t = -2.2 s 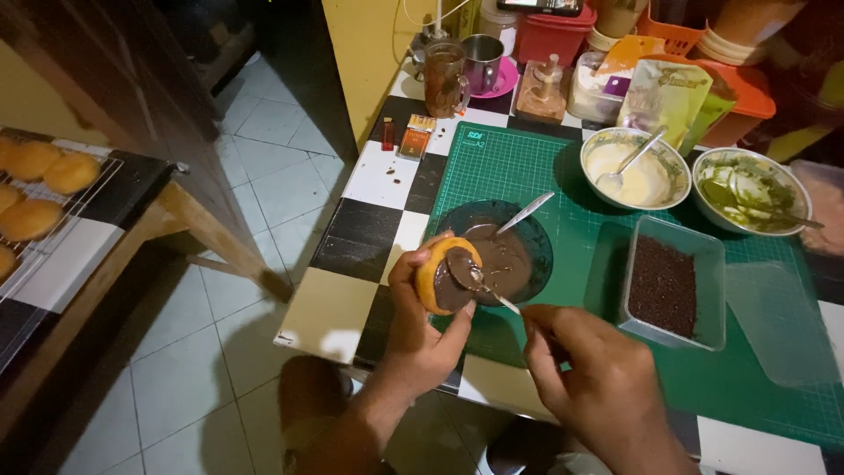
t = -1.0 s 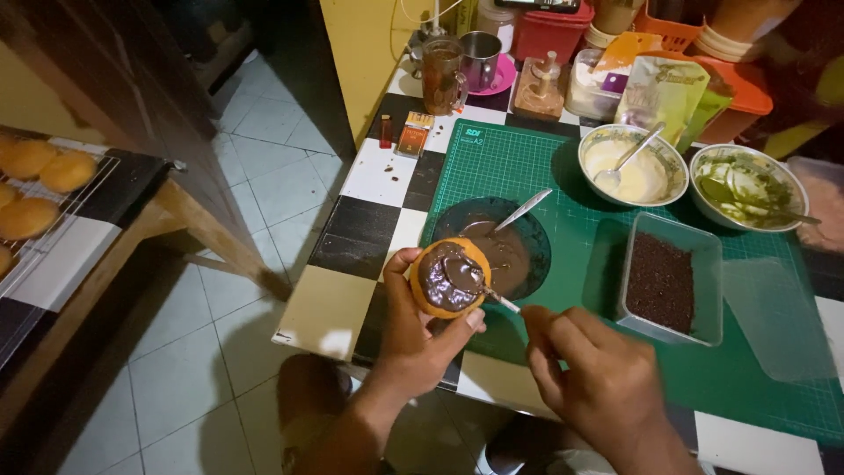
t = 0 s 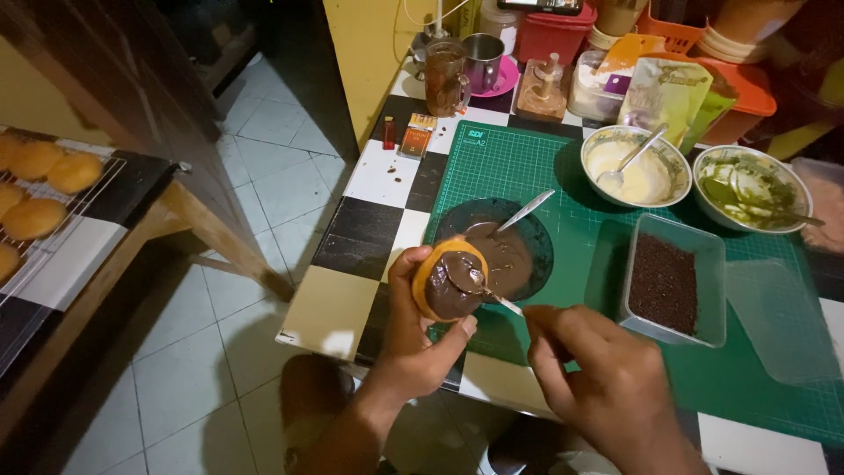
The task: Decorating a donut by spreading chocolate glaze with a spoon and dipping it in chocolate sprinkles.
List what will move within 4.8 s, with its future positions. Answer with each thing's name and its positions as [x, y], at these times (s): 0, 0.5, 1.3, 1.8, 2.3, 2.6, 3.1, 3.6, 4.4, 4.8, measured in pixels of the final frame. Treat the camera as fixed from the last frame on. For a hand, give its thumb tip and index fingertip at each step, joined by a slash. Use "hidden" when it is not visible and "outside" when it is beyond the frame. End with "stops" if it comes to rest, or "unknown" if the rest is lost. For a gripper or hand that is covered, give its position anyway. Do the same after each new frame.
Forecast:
metal spoon coated in chocolate: [491, 293] [493, 300] [497, 296] [495, 298] [485, 307] [495, 293] [500, 285] [487, 312] [493, 301] [491, 303]
right hand: [542, 335]/[528, 320] [544, 342]/[534, 330] [547, 338]/[534, 328] [549, 341]/[532, 327] [535, 347]/[520, 328] [540, 335]/[533, 327] [551, 328]/[540, 333] [541, 345]/[526, 338] [543, 342]/[535, 331] [547, 344]/[536, 335]

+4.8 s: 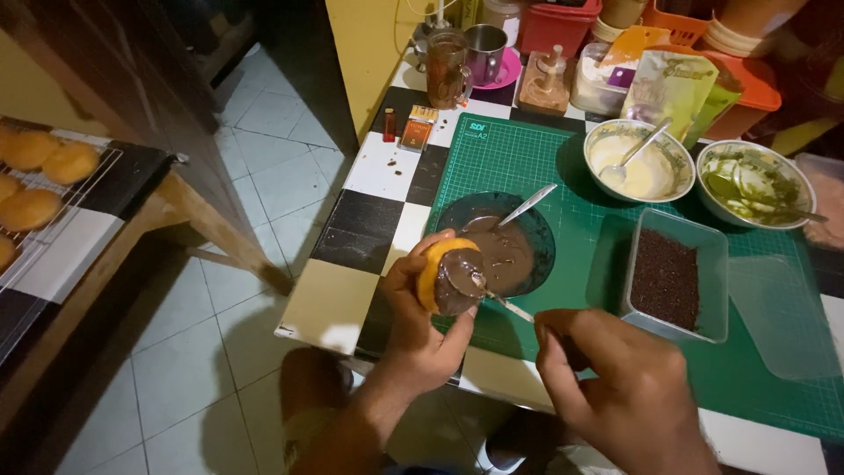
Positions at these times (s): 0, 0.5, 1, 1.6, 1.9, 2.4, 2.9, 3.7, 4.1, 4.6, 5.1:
metal spoon coated in chocolate: [493, 296] [505, 294] [491, 301] [498, 294] [496, 294] [492, 294] [494, 295] [491, 300] [491, 299] [501, 295] [517, 273]
left hand: [470, 304]/[430, 264] [484, 320]/[429, 246] [471, 311]/[431, 252] [483, 319]/[424, 250] [476, 317]/[428, 248] [477, 317]/[425, 253] [476, 314]/[426, 258] [466, 311]/[429, 254] [479, 320]/[431, 252] [471, 313]/[429, 248] [486, 319]/[444, 250]
right hand: [549, 337]/[538, 328] [554, 335]/[548, 323] [551, 342]/[536, 335] [550, 337]/[542, 326] [549, 338]/[540, 331] [544, 337]/[534, 325] [547, 339]/[540, 331] [544, 347]/[535, 332] [537, 342]/[530, 335] [553, 341]/[545, 334] [539, 292]/[535, 285]

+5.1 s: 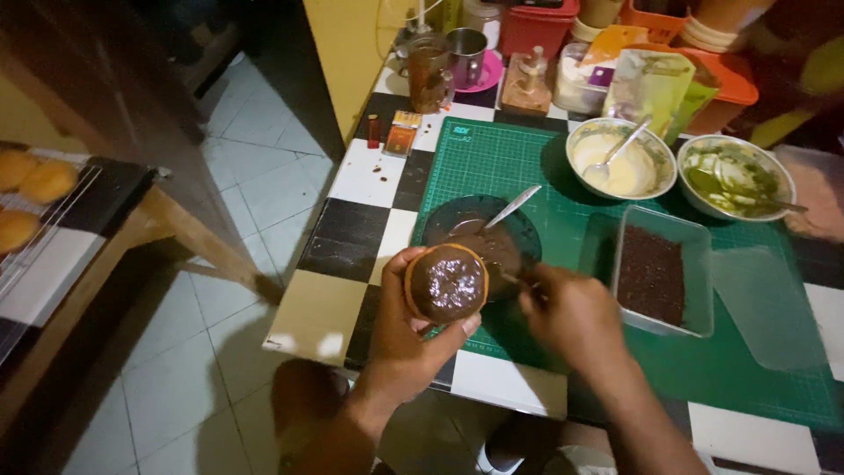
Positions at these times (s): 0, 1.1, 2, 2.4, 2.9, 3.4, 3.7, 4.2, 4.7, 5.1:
chocolate-glazed donut: [446, 284] [560, 335] [649, 369] [696, 364] [665, 261] [651, 263] stops
metal spoon coated in chocolate: [506, 276] [541, 283] stops
left hand: [475, 325]/[431, 257] [581, 386]/[548, 300] [687, 425]/[666, 322] [668, 422]/[647, 315] [448, 324]/[435, 285] [436, 316]/[422, 284] [441, 319]/[432, 287] [437, 315]/[429, 288] [435, 315]/[420, 284] [435, 314]/[420, 282]
right hand: [529, 294]/[525, 287] [690, 289]/[678, 291] [692, 395]/[638, 347] [754, 393]/[685, 324] [657, 277]/[667, 239] [652, 268]/[657, 247] [647, 273]/[652, 243] [651, 272]/[653, 244] [672, 280]/[636, 239] [667, 278]/[634, 243]

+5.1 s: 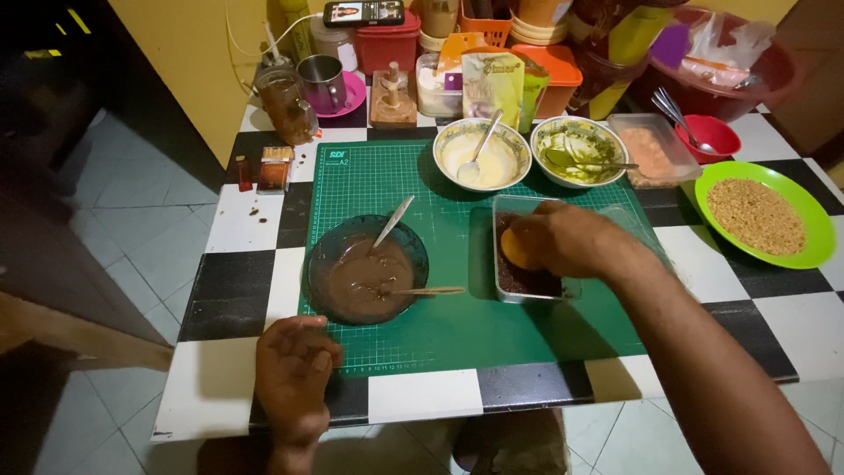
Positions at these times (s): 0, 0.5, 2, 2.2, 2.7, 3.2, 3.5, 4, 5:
chocolate-glazed donut: [524, 245] [524, 245] [555, 219] [557, 220] [560, 222] [548, 228] [525, 254] [532, 241] [547, 224]
left hand: [326, 351]/[305, 322] [326, 351]/[303, 325] [325, 355]/[300, 322] [324, 356]/[297, 323] [321, 354]/[292, 322] [322, 353]/[295, 323] [324, 352]/[296, 322] [322, 353]/[298, 323] [450, 319]/[444, 286]
right hand: [539, 254]/[508, 228] [524, 251]/[506, 218] [587, 226]/[553, 208] [589, 225]/[558, 202] [589, 225]/[560, 202] [567, 230]/[552, 209] [534, 258]/[518, 245] [551, 238]/[535, 230] [583, 226]/[550, 202]

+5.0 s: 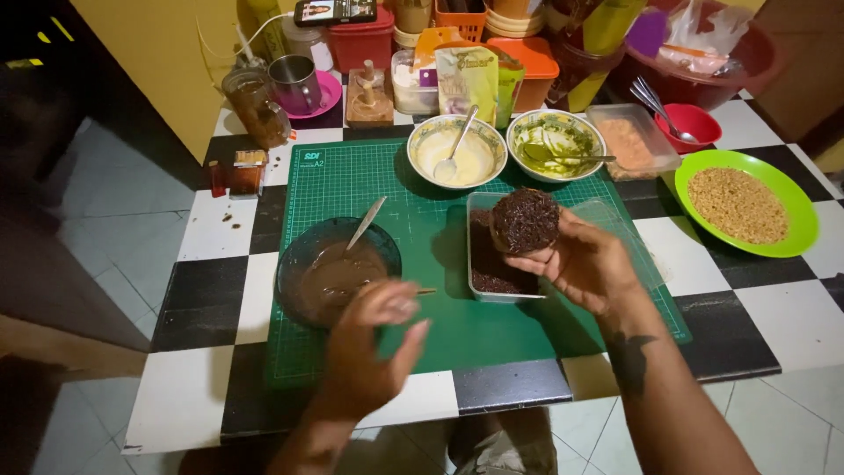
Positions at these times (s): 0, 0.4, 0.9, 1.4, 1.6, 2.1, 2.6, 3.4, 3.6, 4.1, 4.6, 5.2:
chocolate-glazed donut: [524, 222] [524, 220] [512, 225] [515, 228] [514, 228] [508, 232] [501, 236] [500, 268] [502, 272] [502, 271] [480, 240] [520, 72]
left hand: [422, 323]/[414, 290] [513, 271]/[487, 214] [506, 254]/[477, 218] [489, 250]/[478, 222] [491, 250]/[477, 224] [501, 266]/[470, 216] [502, 274]/[473, 206] [502, 311]/[475, 234] [501, 312]/[476, 237] [500, 314]/[479, 237] [483, 281]/[454, 209] [536, 79]/[503, 44]
right hand: [558, 223]/[527, 199] [561, 222]/[532, 199] [545, 227]/[516, 205] [549, 234]/[515, 206] [550, 235]/[515, 208] [546, 236]/[513, 209] [541, 238]/[518, 223] [567, 230]/[501, 222] [562, 223]/[485, 227] [574, 213]/[495, 229] [523, 242]/[516, 244] [547, 124]/[560, 70]

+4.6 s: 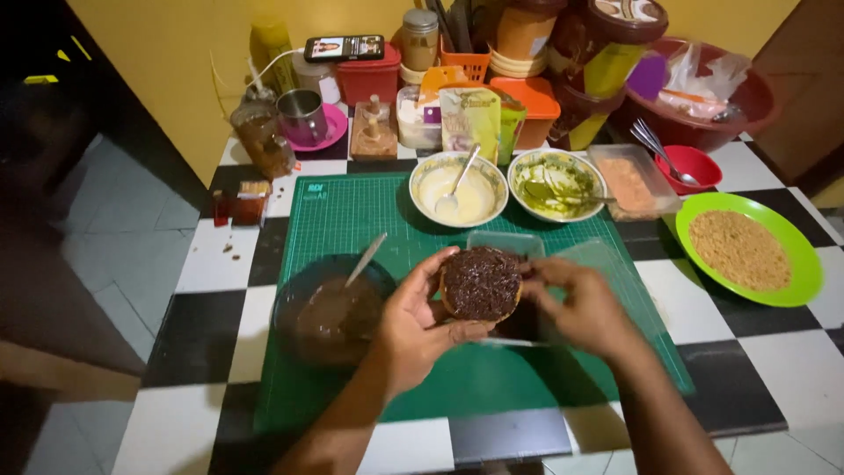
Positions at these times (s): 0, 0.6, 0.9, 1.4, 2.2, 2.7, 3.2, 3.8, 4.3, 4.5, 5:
chocolate-glazed donut: [480, 284] [522, 123] [630, 34] outside hidden hidden hidden hidden hidden hidden hidden
left hand: [482, 327]/[455, 250] [537, 136]/[506, 95] [669, 27]/[588, 11] outside unknown
right hand: [524, 283]/[517, 284] [547, 174]/[561, 121] [661, 86]/[665, 29] outside unknown

